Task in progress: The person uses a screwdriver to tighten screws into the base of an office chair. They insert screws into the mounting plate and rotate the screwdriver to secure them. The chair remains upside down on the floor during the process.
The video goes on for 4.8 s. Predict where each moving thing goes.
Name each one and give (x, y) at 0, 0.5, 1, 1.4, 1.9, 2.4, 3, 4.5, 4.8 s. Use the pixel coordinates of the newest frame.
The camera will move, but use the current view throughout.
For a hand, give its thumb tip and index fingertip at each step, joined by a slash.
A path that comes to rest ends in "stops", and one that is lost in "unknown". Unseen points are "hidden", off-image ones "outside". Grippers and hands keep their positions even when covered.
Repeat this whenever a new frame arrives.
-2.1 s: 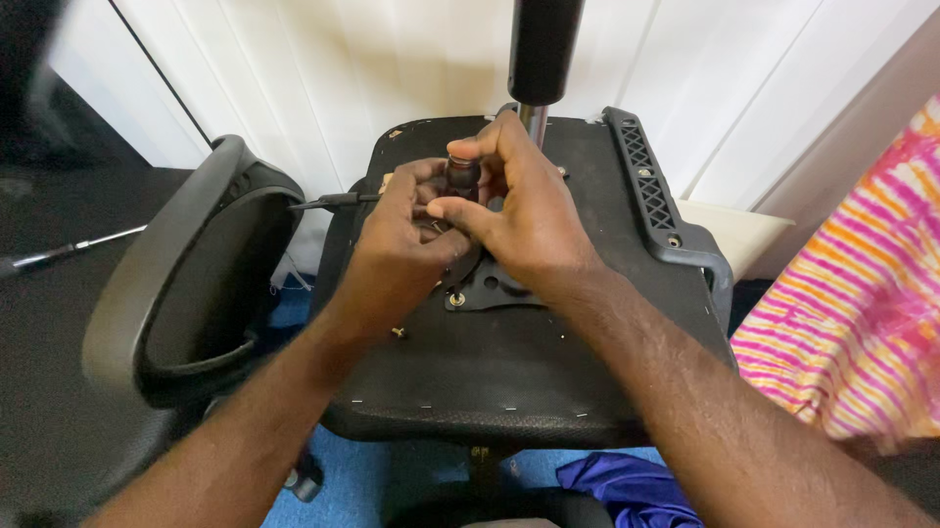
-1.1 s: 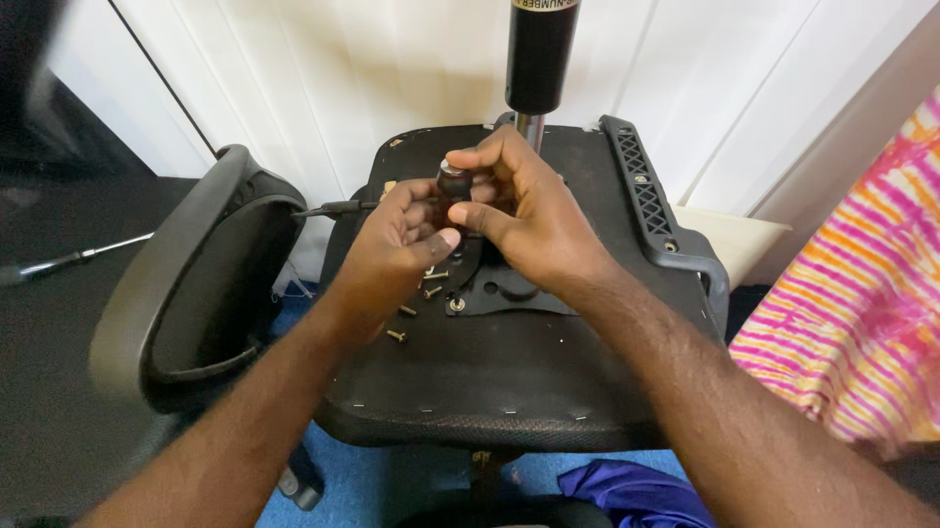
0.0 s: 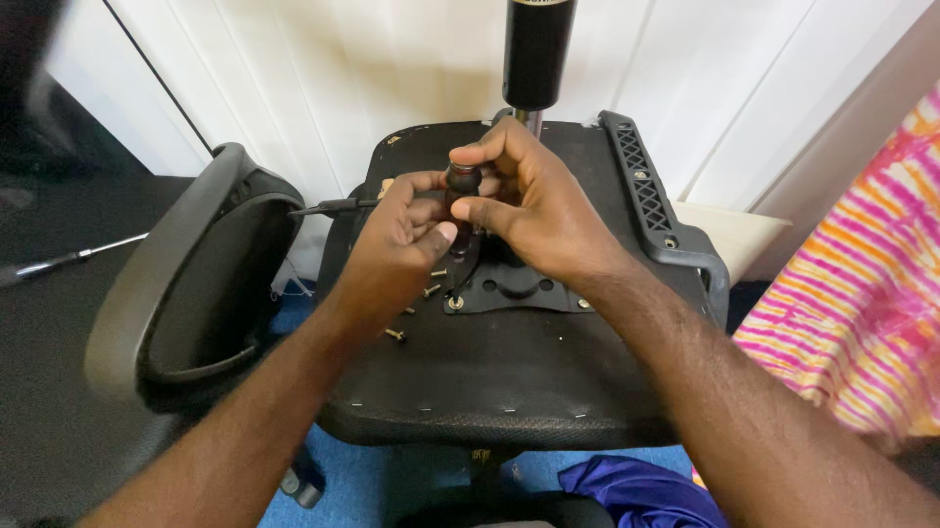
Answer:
left hand: (458, 225)/(459, 174) (462, 228)/(446, 170) (458, 232)/(461, 185) (466, 233)/(452, 180) (462, 231)/(449, 171) (467, 236)/(454, 171) (460, 241)/(447, 173) (455, 235)/(455, 179) (476, 240)/(457, 174)
right hand: (460, 210)/(462, 169) (430, 206)/(451, 163) (472, 211)/(470, 171) (436, 212)/(467, 171) (461, 204)/(466, 166) (450, 209)/(463, 165) (450, 213)/(456, 168) (473, 205)/(464, 174) (454, 210)/(468, 171)

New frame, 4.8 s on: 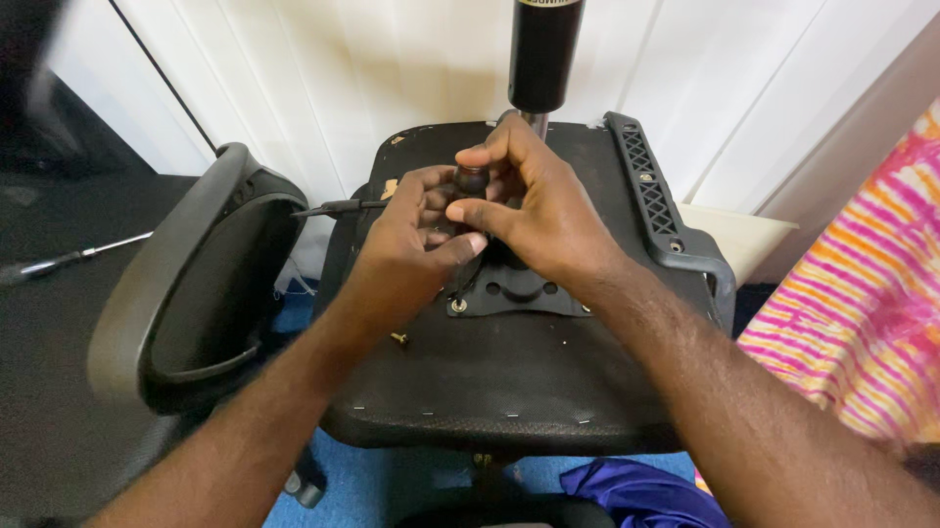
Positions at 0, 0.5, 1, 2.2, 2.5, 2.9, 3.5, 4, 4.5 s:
left hand: (478, 240)/(459, 174) (471, 233)/(443, 171) (454, 228)/(461, 183) (459, 238)/(457, 182) stops
right hand: (455, 210)/(470, 172) (440, 210)/(456, 165) (469, 206)/(466, 169) (478, 211)/(466, 176) (466, 210)/(463, 177) (434, 220)/(462, 176) (469, 209)/(460, 171) (440, 206)/(466, 165) (459, 208)/(463, 173)

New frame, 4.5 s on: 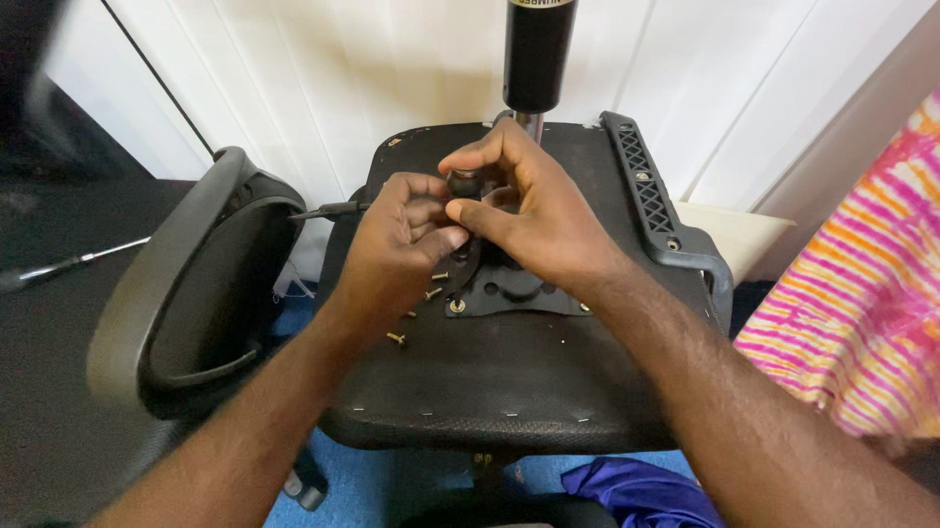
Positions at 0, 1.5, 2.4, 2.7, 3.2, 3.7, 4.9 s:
left hand: (460, 232)/(451, 190) (465, 234)/(478, 219) (460, 230)/(483, 213) (466, 236)/(480, 212) (452, 233)/(435, 207) (458, 232)/(474, 217) (452, 226)/(459, 202)
right hand: (458, 209)/(462, 174) (455, 204)/(461, 170) (459, 207)/(445, 168) (456, 206)/(448, 168) (422, 213)/(453, 173) (467, 200)/(459, 170) (473, 204)/(458, 167)

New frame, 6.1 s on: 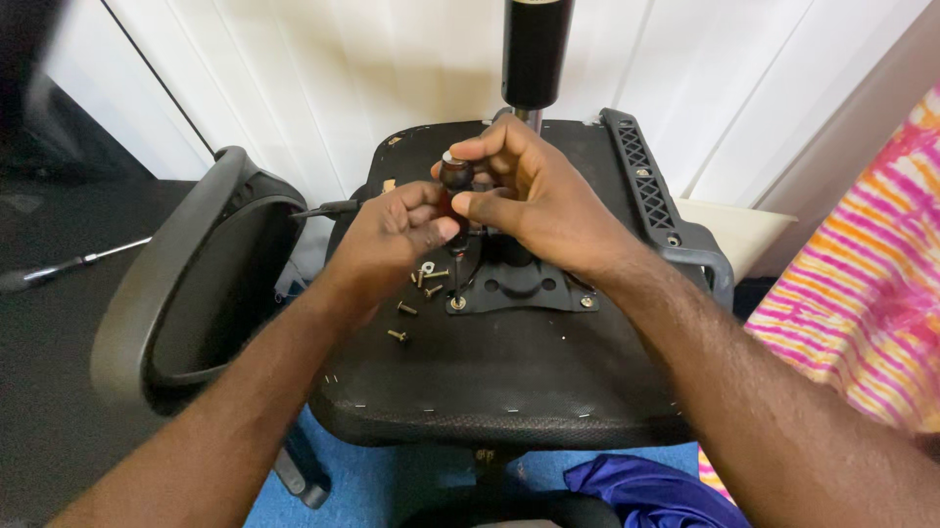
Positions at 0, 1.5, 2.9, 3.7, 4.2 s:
left hand: (454, 224)/(471, 204) (459, 230)/(471, 213) (466, 233)/(448, 190) (452, 225)/(449, 178) (459, 230)/(446, 192)
right hand: (466, 200)/(461, 163) (471, 198)/(459, 160) (445, 203)/(457, 167) (457, 197)/(446, 161) (444, 204)/(454, 165)

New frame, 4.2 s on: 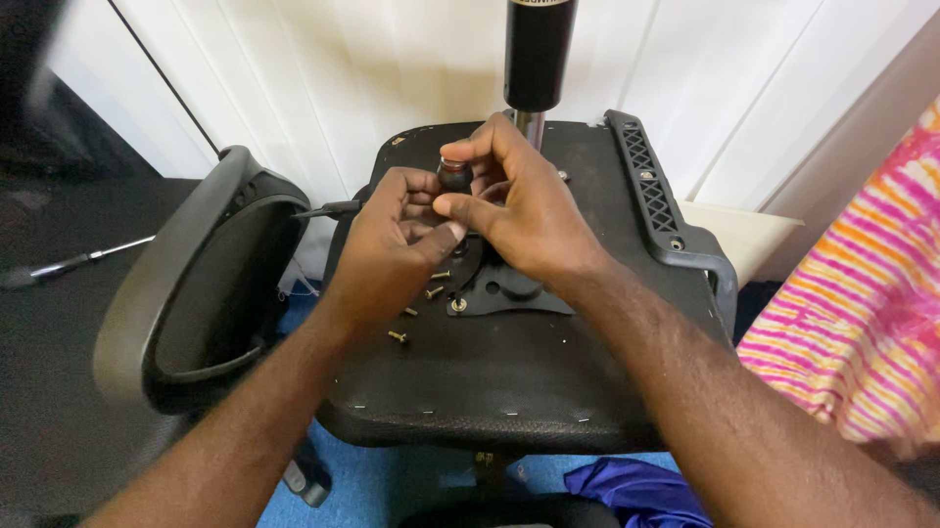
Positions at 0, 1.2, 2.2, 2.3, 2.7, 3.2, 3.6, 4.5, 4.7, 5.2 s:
left hand: (455, 231)/(443, 193) (460, 231)/(449, 193) (453, 227)/(458, 185) (465, 237)/(449, 186) (465, 224)/(448, 173) (455, 238)/(458, 179) (459, 235)/(443, 170) (445, 228)/(447, 183) (461, 234)/(458, 187) (452, 218)/(436, 194)
right hand: (441, 204)/(450, 165) (438, 214)/(452, 176) (456, 209)/(453, 169) (451, 208)/(461, 169) (437, 213)/(455, 169) (456, 217)/(447, 173) (435, 220)/(457, 174) (465, 204)/(450, 166) (452, 209)/(447, 168) (419, 207)/(438, 165)

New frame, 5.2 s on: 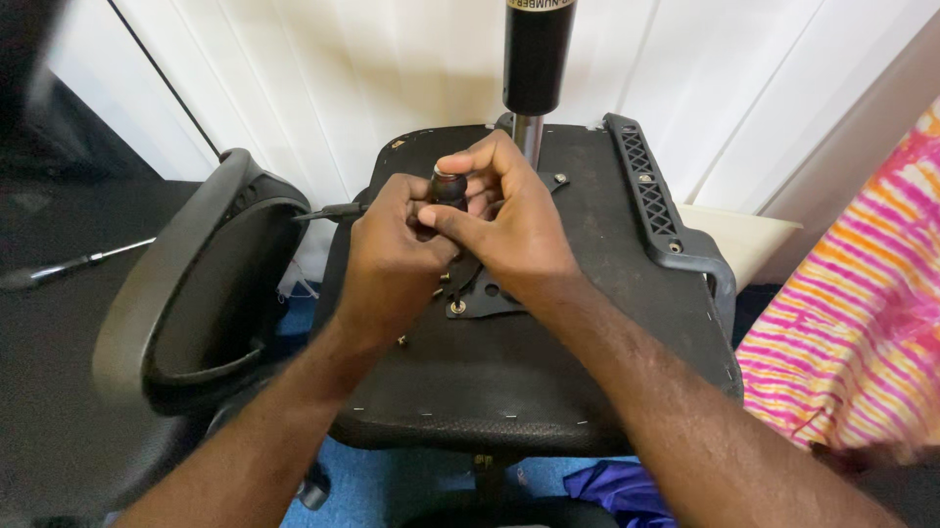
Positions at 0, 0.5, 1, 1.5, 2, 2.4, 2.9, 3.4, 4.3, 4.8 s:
left hand: (455, 221)/(439, 197) (458, 239)/(468, 215) (470, 232)/(449, 195) (456, 233)/(448, 181) (458, 234)/(451, 177) (452, 232)/(440, 175) (454, 235)/(452, 182) (472, 237)/(455, 170) (446, 234)/(438, 178) (454, 233)/(444, 167)
right hand: (422, 210)/(442, 168) (467, 204)/(451, 168) (438, 210)/(455, 172) (454, 201)/(448, 170) (445, 208)/(451, 170) (429, 214)/(453, 177) (473, 209)/(455, 171) (435, 210)/(455, 170) (458, 212)/(455, 175) (418, 219)/(444, 174)

